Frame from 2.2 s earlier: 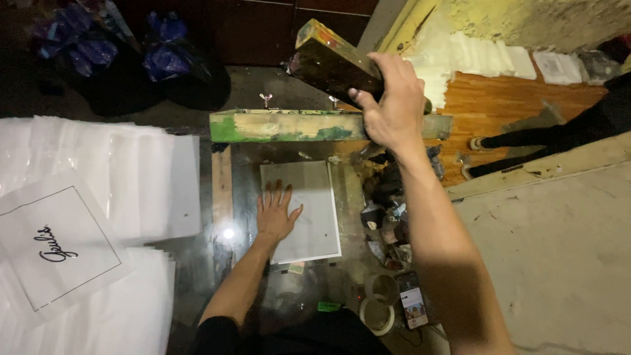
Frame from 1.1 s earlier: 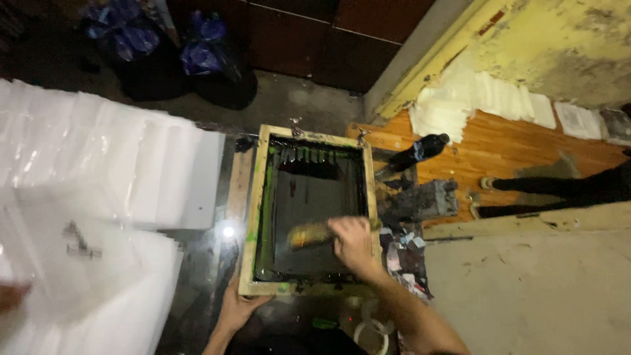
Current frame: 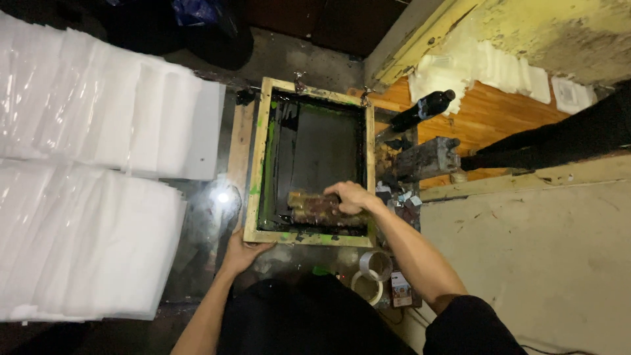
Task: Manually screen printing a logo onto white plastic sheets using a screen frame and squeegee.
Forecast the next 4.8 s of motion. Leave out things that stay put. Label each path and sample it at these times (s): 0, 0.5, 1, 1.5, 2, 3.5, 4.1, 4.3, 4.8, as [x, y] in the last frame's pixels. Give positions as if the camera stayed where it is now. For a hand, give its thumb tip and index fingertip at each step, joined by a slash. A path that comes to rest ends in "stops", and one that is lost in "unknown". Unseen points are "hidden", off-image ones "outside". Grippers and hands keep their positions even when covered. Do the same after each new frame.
wooden squeegee: [327, 207] [314, 182] [314, 103] [317, 221] [318, 123] [434, 17] [431, 13] [424, 8] [416, 15]
wooden screen printing frame: [314, 164] [312, 167] [311, 173] [310, 167] [311, 171] [386, 73] [382, 71] [381, 68] [373, 72]
white plastic sheet: hidden hidden hidden hidden hidden hidden [214, 133] [292, 176] [310, 176]
left hand: [276, 246]/[263, 230] [271, 246]/[263, 231] [270, 244]/[264, 230] [266, 245]/[246, 234] [268, 245]/[249, 246] [147, 173]/[140, 156] [209, 128]/[210, 122] [287, 169]/[281, 152] [310, 176]/[302, 149]
right hand: [334, 211]/[325, 194] [316, 198]/[307, 173] [311, 121]/[315, 99] [319, 226]/[317, 212] [317, 140]/[319, 119] [435, 46]/[456, 9] [431, 43]/[450, 8] [426, 39]/[443, 5] [419, 51]/[436, 12]

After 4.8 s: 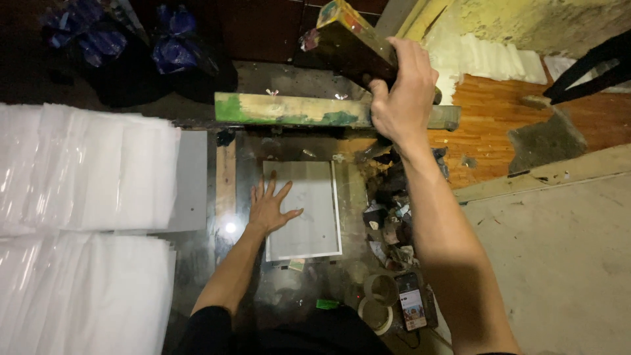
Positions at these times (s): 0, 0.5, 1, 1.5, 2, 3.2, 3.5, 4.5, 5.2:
wooden squeegee: [367, 52] [365, 59] [339, 226] [321, 137] [304, 183] [313, 179] [360, 175] [380, 33] [368, 49]
wooden screen printing frame: [335, 112] [334, 116] [312, 183] [302, 192] [303, 192] [301, 198] [317, 169] [352, 100] [342, 109]
white plastic sheet: [301, 210] [303, 208] hidden hidden hidden hidden [301, 232] [10, 270] outside
white plastic sheet: [190, 180] [190, 180] [190, 180] [190, 180] [190, 180] [190, 180] [190, 180] [190, 180] [296, 209]
left hand: [301, 210]/[290, 183] [301, 203]/[288, 180] [272, 267]/[258, 258] [266, 285]/[241, 254] [266, 284]/[258, 274] [264, 278]/[251, 281] [260, 225]/[254, 208] [99, 252]/[53, 244] [307, 244]/[300, 216]
right hand: [377, 85]/[385, 47] [377, 90]/[388, 48] [354, 223]/[346, 214] [325, 147]/[327, 130] [309, 197]/[303, 174] [313, 192]/[311, 171] [377, 196]/[375, 170] [388, 63]/[404, 34] [370, 70]/[390, 42]

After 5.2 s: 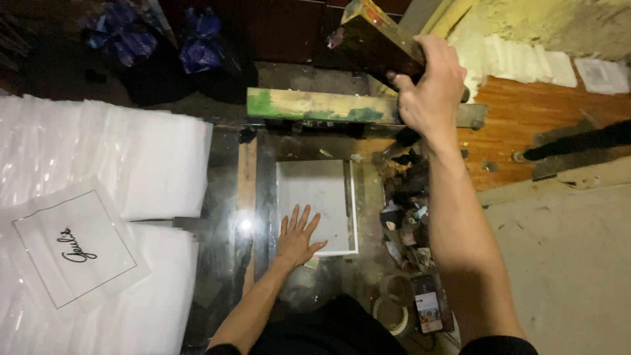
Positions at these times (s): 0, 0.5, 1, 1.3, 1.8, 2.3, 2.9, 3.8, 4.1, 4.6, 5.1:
wooden squeegee: [389, 51] [382, 58] [368, 158] [331, 181] [324, 180] [329, 230] [322, 157] [395, 74] [400, 47] [403, 50] [394, 46]
wooden screen printing frame: [363, 109] [358, 116] [335, 164] [320, 197] [318, 195] [318, 195] [319, 196] [364, 129] [370, 108] stops
white plastic sheet: [314, 207] [319, 205] [322, 235] hidden hidden hidden hidden [318, 211] [195, 242] [84, 278] [84, 278]
left hand: [323, 242]/[316, 215] [329, 240]/[323, 212] [306, 245]/[290, 222] [286, 279]/[274, 268] [284, 276]/[272, 272] [286, 277]/[264, 276] [284, 277]/[266, 274] [286, 229]/[283, 235] [175, 275]/[178, 277] [177, 197]/[166, 169] [263, 194]/[261, 175]
right hand: [391, 72]/[411, 45] [387, 80]/[405, 57] [383, 177]/[381, 157] [337, 187]/[326, 173] [334, 189]/[323, 175] [334, 246]/[331, 222] [323, 170]/[322, 149] [408, 105]/[416, 68] [409, 73]/[426, 41] [411, 74]/[430, 42] [401, 67]/[422, 38]

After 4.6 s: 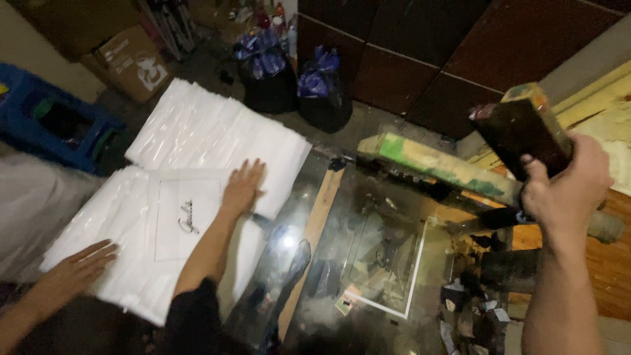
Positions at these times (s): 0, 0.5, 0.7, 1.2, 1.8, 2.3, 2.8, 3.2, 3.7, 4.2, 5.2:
wooden squeegee: [530, 138] [525, 133] [522, 134] [513, 134] [508, 137] [417, 286] [396, 196] [384, 273] [388, 230] [398, 265] [514, 154]
wooden screen printing frame: [478, 182] [480, 181] [476, 182] [469, 180] [462, 181] [403, 233] [384, 239] [385, 236] [385, 233] [392, 235] [459, 188]
white plastic sheet: hidden [321, 183] [320, 188] [375, 246] [386, 248] hidden hidden hidden hidden hidden [367, 251]
left hand: [259, 194]/[261, 168] [331, 220]/[336, 202] [321, 218]/[325, 197] [389, 278]/[385, 255] [391, 286]/[394, 260] [339, 294]/[322, 259] [323, 302]/[314, 291] [322, 301]/[311, 284] [317, 303]/[305, 284] [328, 298]/[315, 286] [332, 261]/[326, 264]
right hand: [532, 162]/[564, 138] [525, 153]/[559, 134] [517, 159]/[551, 138] [511, 154]/[544, 136] [504, 155]/[539, 137] [432, 295]/[433, 275] [394, 213]/[400, 192] [380, 290]/[385, 263] [390, 241]/[391, 223] [399, 272]/[399, 252] [523, 176]/[545, 145]

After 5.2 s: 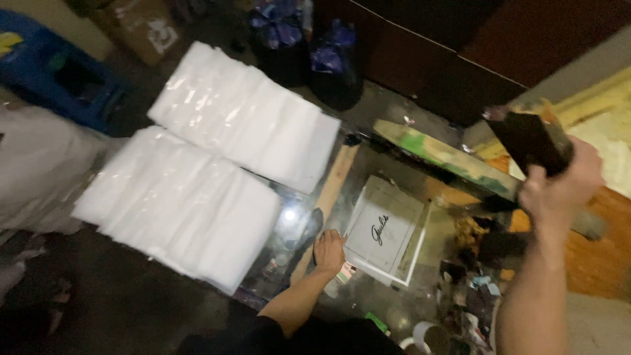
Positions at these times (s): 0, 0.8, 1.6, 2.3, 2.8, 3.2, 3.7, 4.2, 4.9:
wooden squeegee: [534, 148] [534, 139] [528, 131] [522, 126] [519, 133] [407, 237] [417, 166] [386, 255] [400, 207]
wooden screen printing frame: [478, 176] [484, 169] [491, 167] [484, 166] [479, 172] [400, 218] [394, 220] [397, 216] [396, 214]
white plastic sheet: [381, 229] [212, 188] [218, 188] stops
white plastic sheet: [318, 154] [318, 154] [393, 220] [397, 220] [397, 222] hidden hidden hidden hidden
left hand: [344, 237]/[337, 239] [253, 181]/[247, 163] [394, 259]/[398, 238] [367, 250]/[367, 226] [364, 245]/[361, 219] [342, 270]/[330, 245] [337, 274]/[329, 259] [344, 271]/[330, 258] [337, 270]/[323, 249]
right hand: [539, 169]/[564, 142] [535, 157]/[562, 132] [529, 149]/[552, 135] [516, 142]/[543, 129] [514, 159]/[541, 141] [416, 245]/[412, 226] [421, 176]/[413, 160] [385, 268]/[388, 244] [400, 218]/[404, 201]

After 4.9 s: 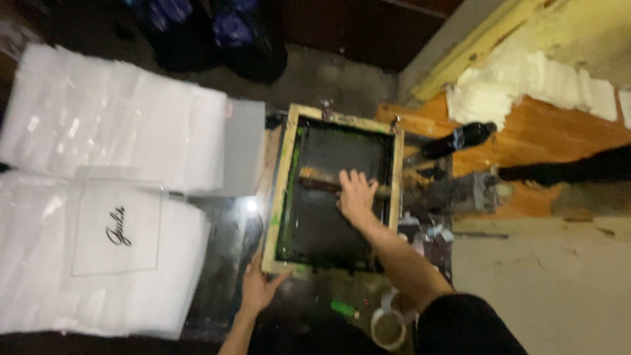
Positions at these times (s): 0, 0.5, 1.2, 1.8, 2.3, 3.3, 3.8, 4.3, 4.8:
wooden squeegee: [340, 183] [362, 217] [446, 81] [450, 66] [448, 64] [438, 71] [395, 179] [343, 144] [343, 232]
wooden screen printing frame: [336, 193] [347, 189] [406, 138] [409, 126] [413, 125] [399, 128] [365, 172] [337, 196] [338, 189]
white plastic sheet: hidden hidden [337, 208] [171, 115] [147, 106] [147, 106] [147, 106] hidden hidden
white plastic sheet: [243, 148] [243, 148] [243, 148] [243, 148] [243, 148] [334, 202] [335, 237] hidden hidden
left hand: [288, 272]/[270, 253] [294, 261]/[281, 245] [300, 227]/[295, 229] [142, 154]/[143, 161] [250, 180]/[246, 161] [347, 245]/[342, 219] [317, 248]/[302, 229] [292, 270]/[281, 256] [289, 270]/[271, 268]
right hand: [343, 195]/[343, 176] [370, 225]/[369, 205] [461, 114]/[475, 85] [457, 98]/[479, 63] [456, 91]/[479, 63] [439, 93]/[466, 68] [415, 201]/[417, 178] [345, 159]/[347, 138] [342, 247]/[344, 223]

